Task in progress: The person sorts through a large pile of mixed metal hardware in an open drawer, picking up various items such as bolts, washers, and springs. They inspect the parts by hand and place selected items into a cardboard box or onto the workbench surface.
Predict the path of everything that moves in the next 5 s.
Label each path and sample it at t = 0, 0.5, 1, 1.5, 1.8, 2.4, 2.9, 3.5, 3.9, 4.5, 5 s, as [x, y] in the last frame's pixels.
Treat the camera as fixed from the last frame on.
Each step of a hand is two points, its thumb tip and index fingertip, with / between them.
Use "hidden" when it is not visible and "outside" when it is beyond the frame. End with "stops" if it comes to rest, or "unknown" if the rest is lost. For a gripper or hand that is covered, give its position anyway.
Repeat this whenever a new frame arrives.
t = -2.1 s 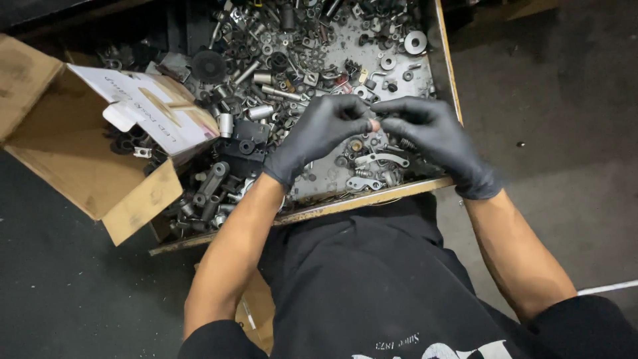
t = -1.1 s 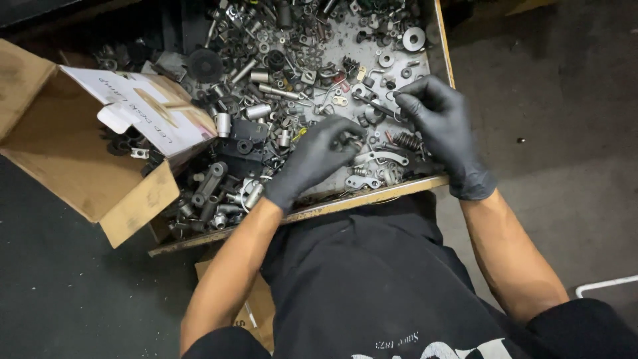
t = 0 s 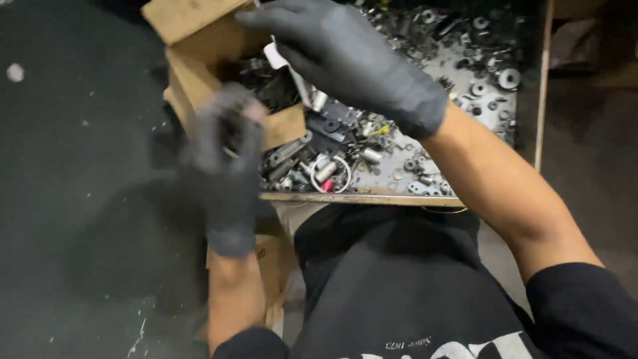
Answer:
thick silver washer: hidden hidden hidden [498, 125] [504, 128] [489, 142] hidden hidden hidden hidden [499, 131]
curved silver lever: [449, 172] [449, 172] [449, 172] [449, 172] [449, 172] [449, 172] [449, 172] [411, 141] [407, 130] stops
left hand: [260, 114]/[253, 99] [405, 172]/[410, 167] [420, 153]/[421, 137] [394, 180]/[396, 180] [395, 181]/[393, 184] [423, 166]/[421, 159] [430, 184]/[440, 171] [416, 194]/[423, 182] [385, 169]/[392, 159] [399, 191]/[408, 179] [422, 166]/[428, 162]
right hand: [279, 40]/[248, 16] [442, 140]/[437, 136] [428, 133]/[411, 131] [557, 99]/[479, 96] [583, 102]/[483, 92] [510, 114]/[459, 118] [535, 106]/[507, 121] [559, 105]/[526, 117] [557, 104]/[522, 116] [555, 103]/[518, 115] [521, 109]/[482, 111]

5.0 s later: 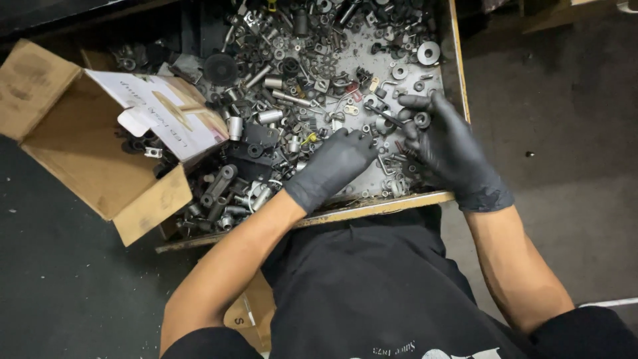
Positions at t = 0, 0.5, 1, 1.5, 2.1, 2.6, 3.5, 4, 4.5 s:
thick silver washer: [422, 120] [395, 132] [415, 122] [411, 117] hidden hidden hidden hidden hidden
left hand: [363, 165]/[367, 161] [393, 143]/[395, 126] [344, 173]/[348, 160] [344, 173]/[349, 166] [340, 180]/[343, 168] [190, 207]/[188, 185] [321, 179]/[337, 146] [313, 185]/[311, 161] [333, 193]/[327, 162]
right hand: [437, 93]/[401, 101] [406, 99]/[377, 108] [426, 92]/[400, 107] [419, 107]/[393, 91] [335, 46]/[311, 8] outside [383, 41]/[362, 22] [348, 168]/[341, 155] [346, 186]/[334, 145]

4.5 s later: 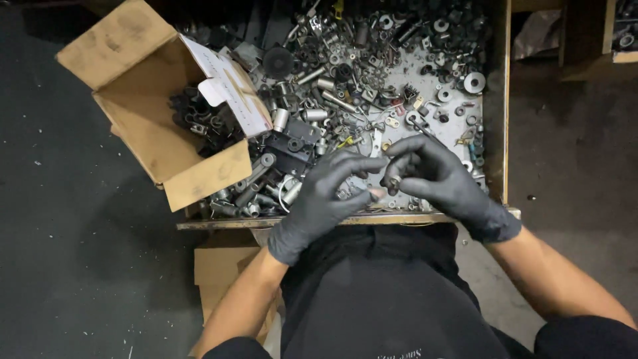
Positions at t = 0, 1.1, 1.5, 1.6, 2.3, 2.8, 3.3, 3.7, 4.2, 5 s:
short dark bolt: [393, 184] [409, 185] hidden hidden hidden hidden hidden hidden hidden hidden
silver flange bolt: hidden [408, 188] [396, 153] [394, 154] [396, 172] [413, 181] [419, 167] [425, 155] [415, 144] outside
left hand: [383, 192]/[384, 161] [416, 196]/[406, 176] [398, 163]/[388, 146] [395, 163]/[385, 145] [398, 179]/[386, 154] [408, 193]/[408, 179] [417, 180]/[422, 151] [423, 147]/[434, 127] [410, 143]/[408, 137] [443, 124]/[450, 122]
right hand: [393, 188]/[385, 148] [407, 182]/[417, 157] outside outside [402, 176]/[404, 163] [403, 201]/[416, 179] [415, 181]/[425, 164] [398, 196]/[413, 179] [417, 143]/[418, 138] outside

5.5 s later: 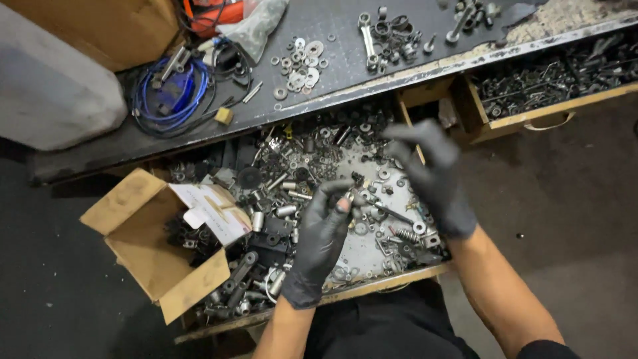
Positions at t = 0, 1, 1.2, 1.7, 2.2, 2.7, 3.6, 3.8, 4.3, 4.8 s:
black plastic clip: [357, 178] hidden hidden hidden hidden hidden [356, 168] [359, 170] [391, 208] [375, 232]
left hand: [345, 198]/[351, 181] [364, 212]/[358, 181] [375, 209]/[368, 180] [400, 205]/[404, 196] [383, 197]/[391, 191] [373, 215]/[359, 192] [357, 181]/[360, 174] [370, 184]/[370, 166] [389, 219]/[375, 182] [362, 244]/[357, 219]
right hand: [382, 146]/[386, 132] [367, 214]/[361, 207] [378, 213]/[376, 205] [492, 70]/[485, 57] unknown

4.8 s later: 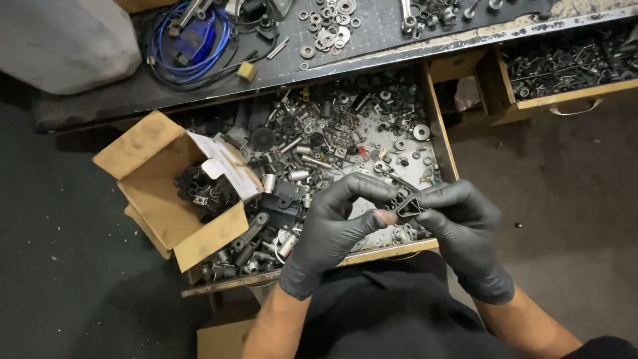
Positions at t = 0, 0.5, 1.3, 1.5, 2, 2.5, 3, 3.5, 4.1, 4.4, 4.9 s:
black plastic clip: [405, 204] [379, 217] hidden hidden hidden hidden hidden hidden hidden hidden hidden
short silver hex fastener: hidden hidden hidden hidden hidden hidden [350, 175] [386, 206] [448, 126] [465, 15] hidden
silver hex bolt: hidden hidden hidden hidden hidden hidden hidden hidden [391, 189] [387, 185] [370, 175]
dark rectangular plate: [282, 202] [282, 202] [282, 202] [282, 202] [282, 216] [287, 209] stops
left hand: [393, 214]/[389, 190] [362, 232]/[357, 206] [338, 198]/[335, 168] [338, 206]/[329, 168] [339, 242]/[338, 226] [330, 178]/[325, 167] [351, 183]/[352, 164] [403, 217]/[394, 193] [406, 195]/[387, 185] [396, 190]/[384, 179] [380, 180]/[368, 163]
right hand: [419, 213]/[427, 198] [408, 222]/[407, 211] [427, 148]/[419, 140] [407, 160]/[401, 147] [350, 204]/[337, 176] [362, 197]/[362, 184] [357, 186]/[357, 177] [394, 217]/[399, 189] [442, 120]/[444, 113] [468, 12]/[473, 10] [393, 146]/[389, 140]

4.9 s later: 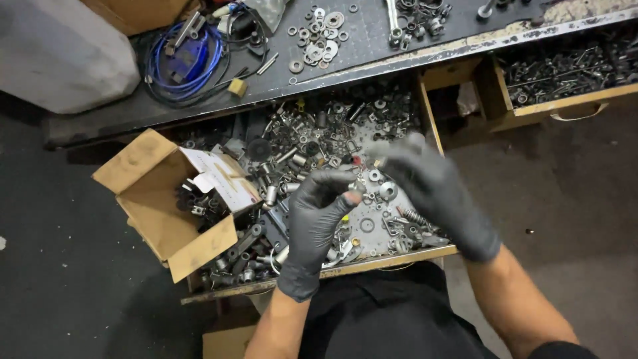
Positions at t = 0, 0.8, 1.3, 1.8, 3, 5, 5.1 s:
silver hex bolt: [355, 187] [364, 202] [368, 204] [376, 210] [461, 24] hidden hidden
left hand: [364, 192]/[353, 175] [359, 217]/[358, 207] [364, 216]/[359, 180] [372, 207]/[371, 176] [351, 176]/[350, 178] unknown
right hand: [379, 157]/[375, 151] [364, 216]/[371, 199] [369, 217]/[374, 199] [372, 226]/[375, 211] [456, 25]/[472, 21] [537, 15]/[539, 1] [474, 100]/[471, 86]

